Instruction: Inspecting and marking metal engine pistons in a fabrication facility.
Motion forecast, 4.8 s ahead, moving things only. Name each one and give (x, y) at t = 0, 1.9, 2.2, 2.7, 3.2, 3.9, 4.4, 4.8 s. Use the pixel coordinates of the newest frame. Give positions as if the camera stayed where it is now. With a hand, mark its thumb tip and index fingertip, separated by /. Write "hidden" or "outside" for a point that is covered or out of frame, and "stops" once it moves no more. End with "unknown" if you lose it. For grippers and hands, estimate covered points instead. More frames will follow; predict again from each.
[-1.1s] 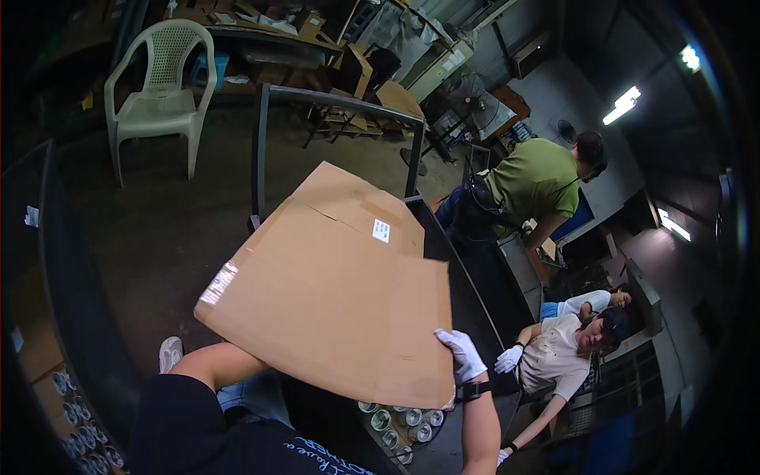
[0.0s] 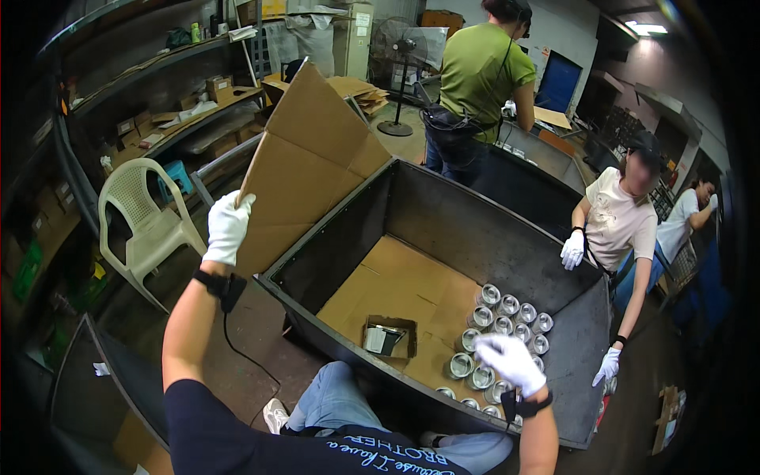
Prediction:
large cardboard sheet: (306, 166) (320, 159) (313, 167) (307, 163) (307, 200) (249, 304) (257, 311) (262, 317)
left hand: (252, 198)/(250, 199) (274, 149)/(274, 153) (269, 155)/(266, 158) (281, 157)/(279, 157) (270, 209)/(273, 208) (274, 233)/(282, 225) (236, 330)/(233, 312) (233, 340)/(232, 340)
right hand: (481, 349)/(477, 346) (474, 403)/(475, 402) (489, 397)/(489, 401) (495, 401)/(498, 402) (491, 406)/(499, 396) (497, 400)/(498, 403) (501, 400)/(500, 402) (510, 397)/(508, 407)

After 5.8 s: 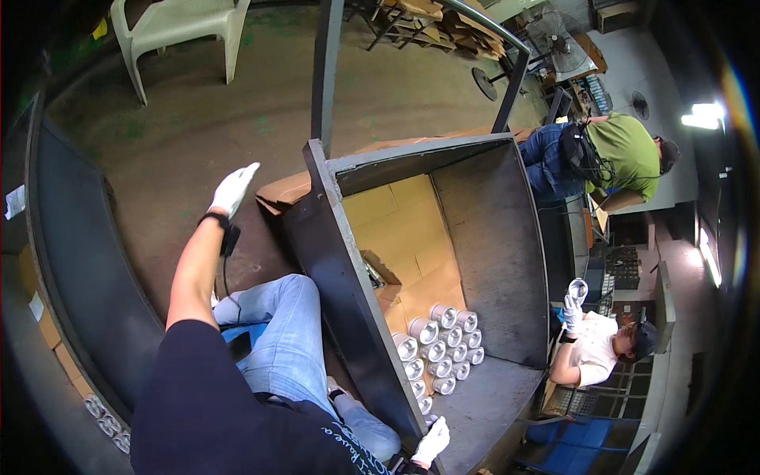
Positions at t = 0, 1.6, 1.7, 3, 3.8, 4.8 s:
left hand: (255, 172)/(254, 173) (405, 407)/(410, 398) (407, 408)/(411, 399) (395, 411)/(397, 400) (392, 408)/(395, 404) (400, 400)/(414, 393)
right hand: (442, 419)/(432, 420) (273, 384)/(263, 379) (273, 383)/(264, 378) (299, 410)/(293, 405) (293, 404)/(286, 400) outside

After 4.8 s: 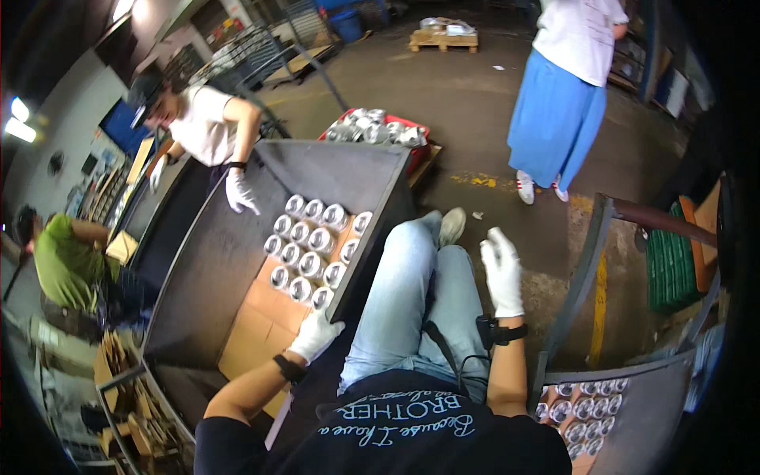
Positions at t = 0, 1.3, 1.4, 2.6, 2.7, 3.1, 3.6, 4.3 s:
silver metal piston: (354, 314) (354, 314) (354, 314) (361, 330) (347, 327) (274, 280) (336, 253) (405, 268)
left hand: (340, 325)/(329, 309) (163, 272)/(184, 261) (171, 241)/(190, 239) (358, 317)/(360, 314) (340, 306)/(343, 309) (247, 258)/(260, 261) (306, 219)/(322, 224) (373, 221)/(391, 228)
right hand: (485, 247)/(492, 232) (344, 229)/(340, 219) (344, 235)/(342, 228) (344, 230)/(345, 225) (345, 230)/(345, 226) (343, 230)/(343, 223) (361, 272)/(353, 245) (413, 267)/(419, 223)

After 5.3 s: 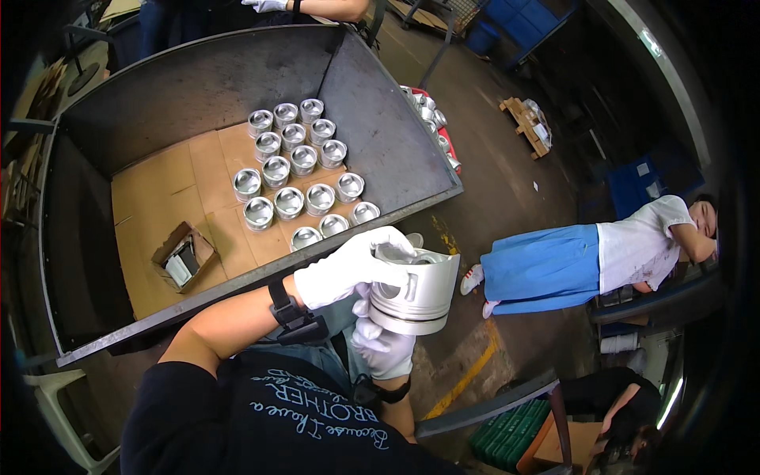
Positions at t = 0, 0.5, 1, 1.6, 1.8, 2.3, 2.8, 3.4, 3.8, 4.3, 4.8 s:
silver metal piston: (412, 291) (406, 293) (416, 291) (385, 258) (334, 177) (211, 136) (193, 201) (201, 199) stops
silver metal piston: (259, 214) (259, 214) (259, 214) (259, 214) (259, 214) (259, 214) (259, 214) (259, 214) (248, 229) (261, 167) (405, 282)
left hand: (403, 280)/(414, 253) (408, 274)/(391, 244) (398, 300)/(408, 260) (374, 267)/(382, 252) (308, 178)/(319, 168) (202, 142)/(209, 136) (194, 212)/(194, 202) (252, 231)/(258, 216) (250, 229)/(251, 225) (255, 130)/(251, 156) (422, 227)/(418, 243)
right hand: (402, 295)/(362, 285) (410, 303)/(424, 287) (407, 297)/(381, 326) (365, 276)/(308, 275) (312, 296)/(299, 269) (311, 223)/(322, 221) (314, 226)/(323, 222) (316, 222)/(325, 219) (317, 218)/(324, 217) (317, 209)/(324, 192) (391, 289)/(444, 258)

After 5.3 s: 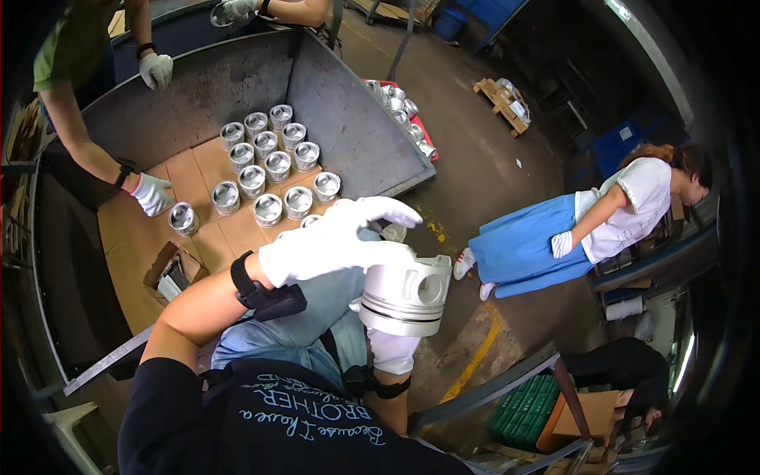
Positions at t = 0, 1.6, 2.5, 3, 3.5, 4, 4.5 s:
silver metal piston: (405, 293) (356, 256) (371, 293) (316, 263) (279, 257) (298, 268) (332, 272)
left hand: (396, 261)/(414, 221) (330, 232)/(348, 234) (330, 291)/(372, 227) (316, 238)/(318, 214) (259, 219)/(297, 219) (288, 241)/(314, 228) (302, 285)/(313, 218)
right hand: (365, 302)/(386, 277) (351, 284)/(365, 255) (358, 295)/(329, 288) (327, 312)/(318, 306) (335, 286)/(345, 261) (299, 305)/(342, 236) (324, 299)/(380, 250)

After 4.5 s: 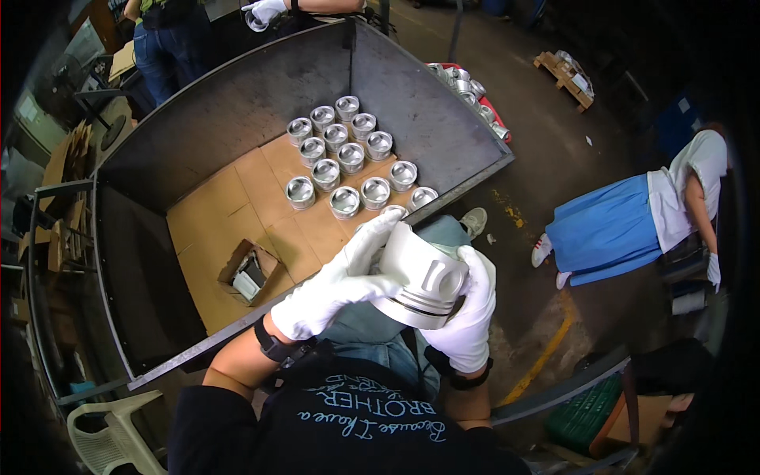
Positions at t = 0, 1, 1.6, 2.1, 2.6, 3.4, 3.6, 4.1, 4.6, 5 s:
silver metal piston: (420, 278) (397, 285) (335, 276) (319, 282) (440, 251) (418, 332) (413, 328) (408, 324) stops
left hand: (388, 289)/(396, 216) (384, 306)/(372, 210) (352, 288)/(305, 214) (327, 281)/(307, 225) (93, 148)/(115, 135) (249, 278)/(253, 274) (251, 282)/(256, 278) (251, 278)/(252, 267) (247, 271)/(244, 271) (220, 258)/(217, 257)
right hand: (409, 299)/(467, 249) (390, 304)/(434, 244) (334, 296)/(348, 228) (319, 302)/(324, 232) (437, 268)/(477, 221) (426, 355)/(448, 313) (422, 349)/(442, 306) (414, 342)/(433, 304) stops

